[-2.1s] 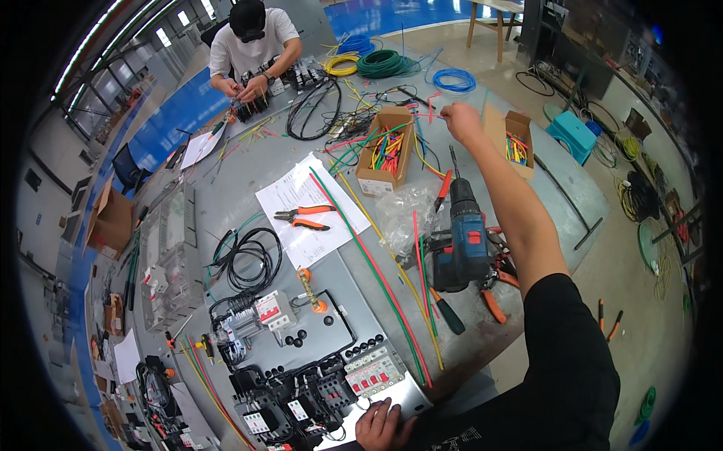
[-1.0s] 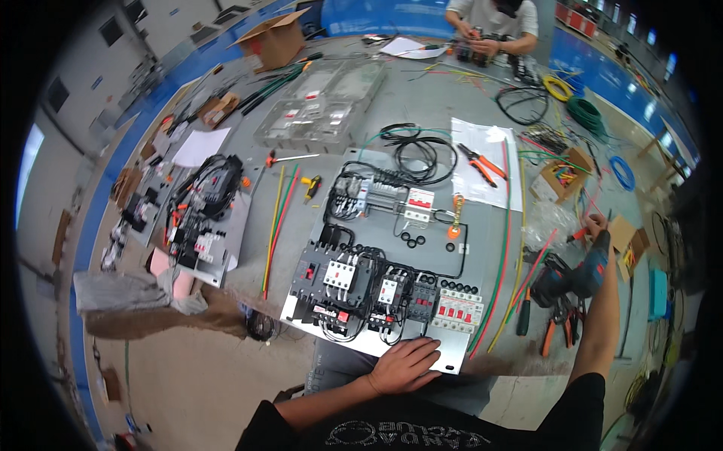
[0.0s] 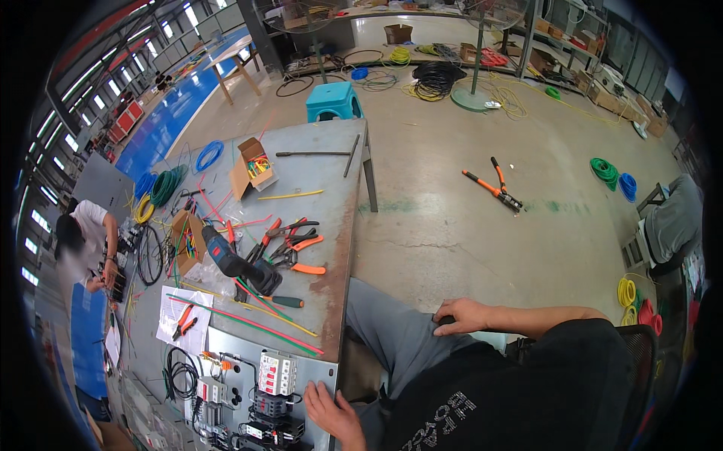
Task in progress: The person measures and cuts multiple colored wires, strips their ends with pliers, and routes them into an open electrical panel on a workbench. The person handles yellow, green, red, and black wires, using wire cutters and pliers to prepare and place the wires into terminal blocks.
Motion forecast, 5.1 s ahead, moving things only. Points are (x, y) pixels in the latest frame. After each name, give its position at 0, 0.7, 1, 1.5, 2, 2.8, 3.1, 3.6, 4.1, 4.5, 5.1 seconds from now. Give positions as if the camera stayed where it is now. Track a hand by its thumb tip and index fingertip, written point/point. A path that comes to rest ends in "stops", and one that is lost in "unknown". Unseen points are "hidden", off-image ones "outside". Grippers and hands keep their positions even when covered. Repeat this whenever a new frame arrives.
left hand: (339, 393)/(320, 385) (336, 394)/(317, 387) (337, 395)/(314, 389) (336, 398)/(312, 392) (332, 398)/(313, 390) (344, 403)/(322, 394) (336, 399)/(316, 392) (334, 384)/(315, 377) (335, 353)/(317, 344) (332, 354)/(321, 343) (346, 354)/(330, 341)
right hand: (438, 333)/(437, 322) (433, 338)/(432, 326) (433, 340)/(431, 328) (434, 341)/(432, 329) (436, 340)/(432, 329) (470, 326)/(466, 318) (486, 325)/(483, 317) (460, 333)/(465, 327) (457, 332)/(461, 328) (470, 330)/(475, 327) (484, 326)/(485, 321)

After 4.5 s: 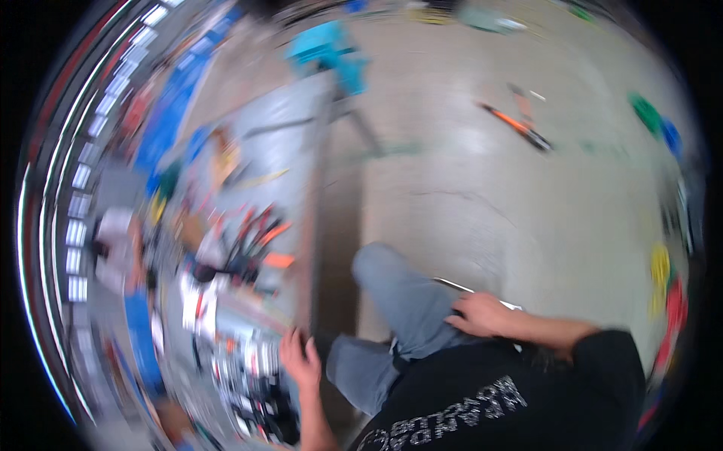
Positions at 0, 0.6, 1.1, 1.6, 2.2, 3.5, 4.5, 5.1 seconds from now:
green wire: (200, 148) (200, 148) (200, 148) (200, 148) (199, 144) (189, 137) (237, 355) (247, 358)
left hand: (310, 342)/(299, 333) (322, 343)/(305, 332) (327, 349)/(312, 335) (306, 380)/(302, 370) (328, 370)/(332, 372) (295, 338)/(305, 343) (245, 369)/(253, 367) (258, 363)/(264, 363)
right hand: (449, 321)/(460, 314) (467, 317)/(471, 308) (495, 309)/(494, 304) (361, 238)/(370, 235) (219, 172)/(221, 170) (191, 148)/(195, 148) (260, 334)/(259, 330) (273, 334)/(271, 331)

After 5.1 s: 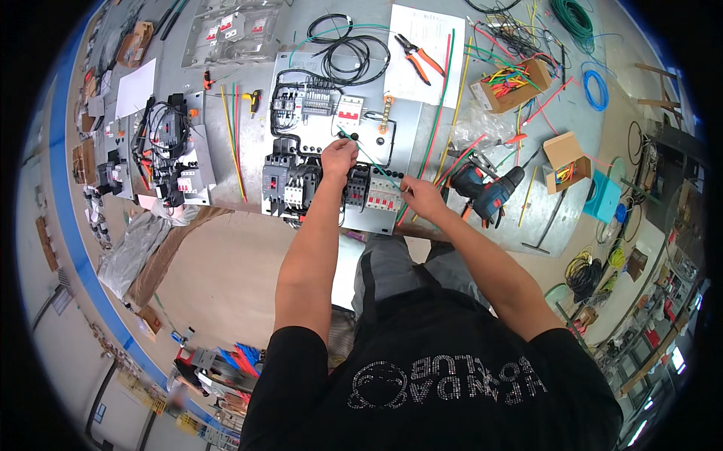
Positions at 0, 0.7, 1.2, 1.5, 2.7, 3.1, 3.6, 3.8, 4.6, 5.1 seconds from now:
green wire: (375, 163) (379, 168) (378, 168) (380, 167) (381, 169) (382, 170) (382, 169) (383, 170) (367, 171) (413, 265)
left hand: (355, 141)/(352, 141) (357, 139)/(355, 140) (354, 139)/(352, 140) (355, 138)/(354, 140) (350, 134)/(348, 135) (348, 136)/(351, 136) (348, 135)/(351, 136) (349, 135)/(352, 136) (377, 188)/(383, 187) (405, 276)/(408, 274)
right hand: (404, 194)/(406, 188) (417, 210)/(417, 203) (417, 208)/(418, 204) (413, 203)/(413, 200) (409, 196)/(408, 193) (409, 196)/(408, 193) (408, 196)/(406, 192) (407, 194)/(406, 192) (402, 223)/(404, 220) (515, 243)/(515, 242)

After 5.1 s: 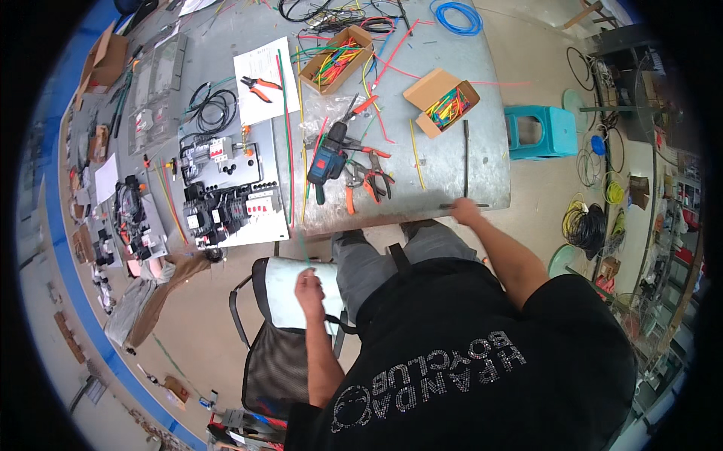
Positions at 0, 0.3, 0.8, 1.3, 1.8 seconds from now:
green wire: (307, 257) (331, 270) (330, 313) (420, 346) (431, 350)
black-handled cable cutters: (380, 174) (380, 174) (380, 178) (394, 161) (367, 329)
left hand: (308, 270)/(313, 269) (338, 292)/(342, 290) (344, 335)/(348, 332) (435, 349)/(435, 345) (445, 347)/(447, 342)
right hand: (447, 212)/(449, 211) (470, 209)/(472, 211) (380, 184)/(399, 171) (391, 151)/(392, 152) (373, 308)/(374, 301)

